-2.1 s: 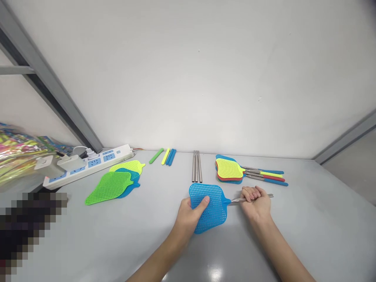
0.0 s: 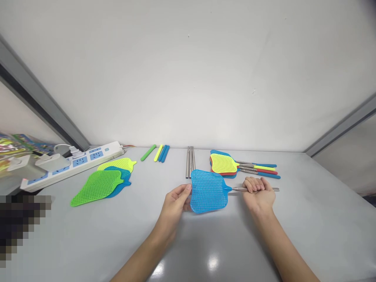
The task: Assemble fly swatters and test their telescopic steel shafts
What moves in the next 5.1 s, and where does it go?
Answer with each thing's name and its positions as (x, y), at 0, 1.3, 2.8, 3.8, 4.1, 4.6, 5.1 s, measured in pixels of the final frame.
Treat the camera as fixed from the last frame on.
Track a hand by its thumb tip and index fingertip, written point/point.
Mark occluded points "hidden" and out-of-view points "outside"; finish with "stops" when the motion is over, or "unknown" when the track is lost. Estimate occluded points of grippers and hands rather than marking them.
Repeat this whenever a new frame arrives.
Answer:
blue fly swatter with steel shaft: (213, 191) (213, 192) (206, 204) (206, 206) (207, 205) (206, 203) (207, 200)
left hand: (193, 185)/(200, 186) (190, 187)/(199, 188) (195, 195)/(193, 190) (193, 198)/(192, 191) (193, 198)/(194, 193) (194, 194)/(193, 191) (196, 196)/(196, 191)
right hand: (262, 179)/(263, 190) (257, 180)/(261, 190) (248, 181)/(251, 191) stops

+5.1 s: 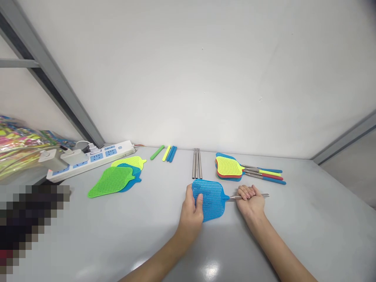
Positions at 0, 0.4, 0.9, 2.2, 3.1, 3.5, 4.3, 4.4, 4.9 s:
blue fly swatter with steel shaft: (213, 200) (212, 199) (210, 199) (211, 198) (210, 197) (210, 198) (201, 193) (196, 191) (193, 192)
left hand: (203, 194)/(203, 190) (201, 190)/(201, 188) (201, 190)/(201, 187) (201, 189)/(201, 185) (201, 189)/(201, 186) (201, 189)/(201, 186) (192, 183)/(191, 182) (187, 180)/(187, 181) (183, 180)/(184, 181)
right hand: (251, 185)/(255, 195) (252, 185)/(255, 195) (250, 184)/(254, 193) (250, 183)/(254, 192) (250, 183)/(254, 192) (250, 183)/(253, 192) (241, 179)/(243, 186) (235, 180)/(233, 184) (224, 183)/(216, 203)

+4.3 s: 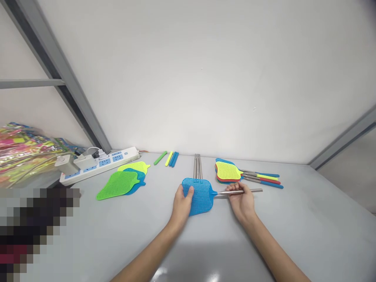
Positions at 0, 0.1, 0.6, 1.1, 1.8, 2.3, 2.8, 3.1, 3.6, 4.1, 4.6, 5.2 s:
blue fly swatter with steel shaft: (201, 196) (197, 193) (194, 194) (203, 198) (208, 204) (214, 219) (217, 224) (217, 225) (220, 227) (234, 239) (233, 246) (237, 246)
blue handle grip: (176, 160) (176, 160) (176, 160) (176, 160) (176, 160) (176, 160) (178, 159) (178, 159) (177, 162) (178, 172) (176, 173) (178, 181)
left hand: (193, 185)/(193, 186) (189, 182)/(189, 184) (185, 183)/(186, 184) (187, 186)/(192, 186) (182, 178)/(191, 180) (190, 171)/(186, 164) (179, 167)/(178, 163) (175, 166)/(177, 166) (175, 169)/(178, 170) (182, 180)/(185, 178) (179, 179)/(182, 173) (171, 179)/(174, 184)
right hand: (240, 182)/(241, 189) (234, 183)/(232, 187) (223, 185)/(216, 204) (217, 188)/(214, 205) (219, 190)/(213, 186) (217, 195)/(213, 188) (214, 193)/(209, 194) (214, 194)/(209, 195) (213, 192)/(206, 200) (211, 223)/(203, 227) (208, 235)/(199, 241) (210, 229)/(205, 247)

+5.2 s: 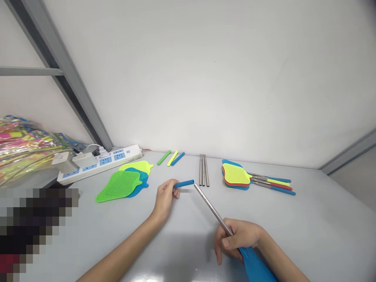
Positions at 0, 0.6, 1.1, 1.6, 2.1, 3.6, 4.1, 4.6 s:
blue handle grip: (184, 184) (185, 186) (186, 188) (187, 185) (179, 197) (173, 201) (183, 190) (181, 185)
left hand: (176, 181)/(179, 187) (177, 182)/(177, 191) (177, 182)/(176, 184) (179, 179)/(181, 180) (175, 182)/(176, 179) (174, 187)/(180, 182) (178, 181)/(180, 174) (175, 178)/(175, 173)
right hand: (222, 242)/(215, 261) (228, 236)/(238, 257) (223, 229)/(227, 254) (221, 229)/(223, 253) (215, 228)/(213, 252) (212, 224)/(215, 237) (213, 229)/(217, 240) (214, 241)/(216, 256)

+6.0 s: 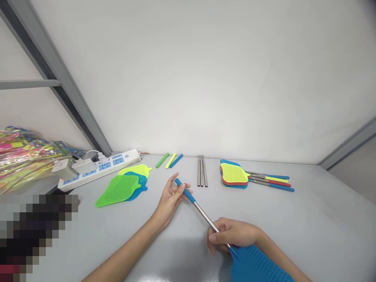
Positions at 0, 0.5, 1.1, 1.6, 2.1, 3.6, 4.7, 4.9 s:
blue fly swatter with steel shaft: (251, 264) (249, 265) (248, 264) (249, 266) (251, 265) (252, 262) (264, 272) (268, 275)
blue handle grip: (186, 191) (188, 192) (192, 195) (192, 196) (193, 197) (192, 196) (194, 202) (195, 203)
left hand: (183, 186)/(179, 173) (188, 188)/(184, 175) (191, 191)/(189, 181) (191, 189)/(191, 181) (191, 189)/(191, 186) (189, 188)/(185, 184) (192, 191)/(187, 191) (193, 192)/(187, 191)
right hand: (212, 238)/(212, 255) (211, 237)/(211, 254) (211, 237)/(211, 253) (211, 237)/(209, 250) (211, 234)/(208, 248) (210, 229)/(205, 235) (211, 228)/(208, 236) (210, 224)/(209, 236)

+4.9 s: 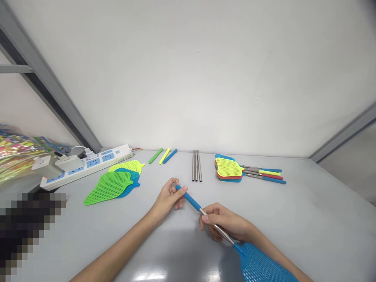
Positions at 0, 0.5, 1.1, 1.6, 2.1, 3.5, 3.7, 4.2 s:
blue fly swatter with steel shaft: (258, 265) (257, 269) (261, 267) (266, 240) (268, 237) (265, 219) (268, 212) (267, 182)
blue handle grip: (189, 198) (190, 198) (190, 196) (187, 191) (191, 184) (188, 190) (189, 192) (192, 190)
left hand: (186, 187)/(181, 187) (187, 188)/(183, 187) (187, 186)/(183, 185) (181, 183)/(176, 184) (179, 182)/(178, 181) (182, 189)/(180, 182) (183, 189)/(184, 185) (186, 190)/(186, 190)
right hand: (204, 219)/(202, 230) (201, 214)/(201, 230) (207, 206)/(205, 224) (210, 201)/(217, 218) (213, 197)/(220, 211) (214, 194)/(223, 208) (216, 193)/(225, 209) (226, 191)/(219, 181)

